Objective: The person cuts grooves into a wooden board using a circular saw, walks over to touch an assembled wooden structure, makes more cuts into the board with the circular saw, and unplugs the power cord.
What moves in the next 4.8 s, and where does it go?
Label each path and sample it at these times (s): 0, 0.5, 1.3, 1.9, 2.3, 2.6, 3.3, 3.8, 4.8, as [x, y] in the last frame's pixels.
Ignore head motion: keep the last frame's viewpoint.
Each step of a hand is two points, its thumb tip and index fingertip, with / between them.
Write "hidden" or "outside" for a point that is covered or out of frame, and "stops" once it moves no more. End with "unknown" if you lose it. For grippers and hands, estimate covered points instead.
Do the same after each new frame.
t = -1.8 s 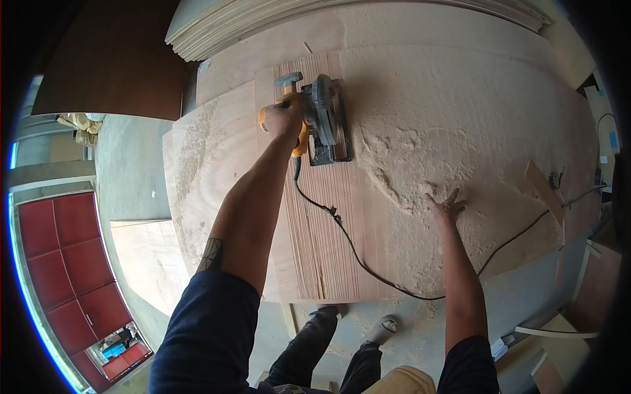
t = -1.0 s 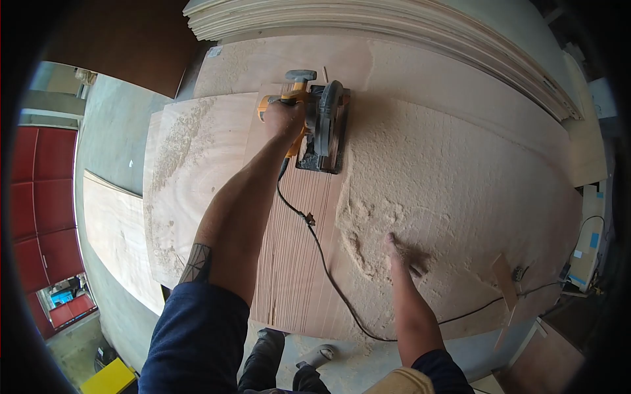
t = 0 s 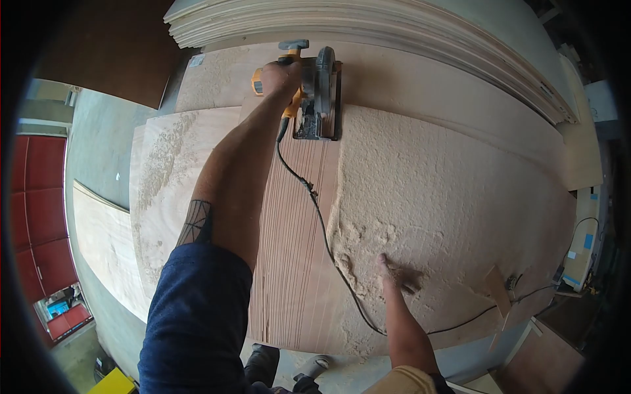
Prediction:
orange and grey circular saw: [309, 91] [283, 141] [262, 389] [271, 376] [272, 372] [272, 363] [272, 336] [274, 314] [282, 249]
left hand: [295, 66]/[287, 72] [255, 126]/[255, 123] outside/[247, 391] [262, 385]/[259, 378] [261, 378]/[258, 371] [260, 369]/[257, 361] [258, 338]/[253, 328] [258, 313]/[252, 303] [262, 244]/[256, 235]
right hand: [382, 253]/[422, 276] [376, 251]/[406, 264] [359, 345]/[368, 332] [355, 345]/[369, 329] [356, 344]/[370, 328] [357, 344]/[370, 327] [354, 342]/[370, 329] [357, 337]/[373, 324] [357, 342]/[371, 329]

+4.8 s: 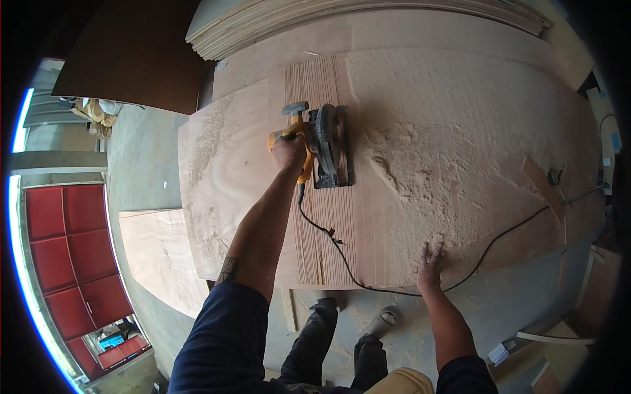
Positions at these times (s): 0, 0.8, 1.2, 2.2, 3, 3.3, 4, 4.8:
orange and grey circular saw: [317, 144] [311, 101] [310, 75] [308, 45] [272, 91] [237, 203] [231, 254] [232, 288]
left hand: [299, 138]/[294, 138] [296, 90]/[292, 95] [296, 65]/[292, 70] [294, 32]/[290, 40] [248, 97]/[247, 96] [215, 214]/[216, 211] [206, 263]/[212, 255] [220, 281]/[224, 281]
right hand: [418, 269]/[427, 242] [407, 157]/[427, 155] unknown

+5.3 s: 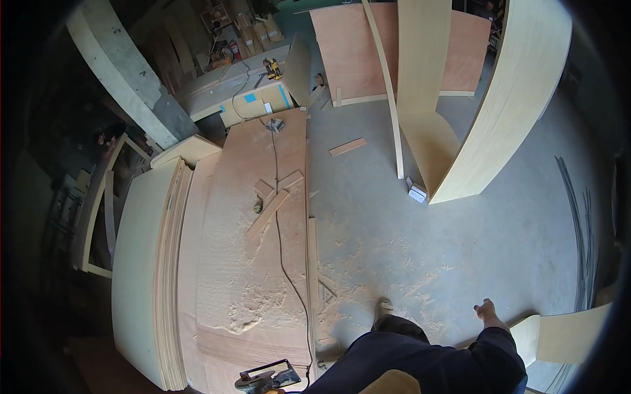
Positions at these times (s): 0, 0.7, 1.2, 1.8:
orange and grey circular saw: [264, 380] [278, 245] [305, 144] [326, 98]
left hand: [261, 353]/[264, 353] [271, 232]/[274, 237] [295, 142]/[293, 144] [317, 95]/[318, 96]
right hand: [475, 307]/[480, 306] [489, 253]/[488, 260] [449, 234]/[443, 243] [419, 85]/[421, 88]

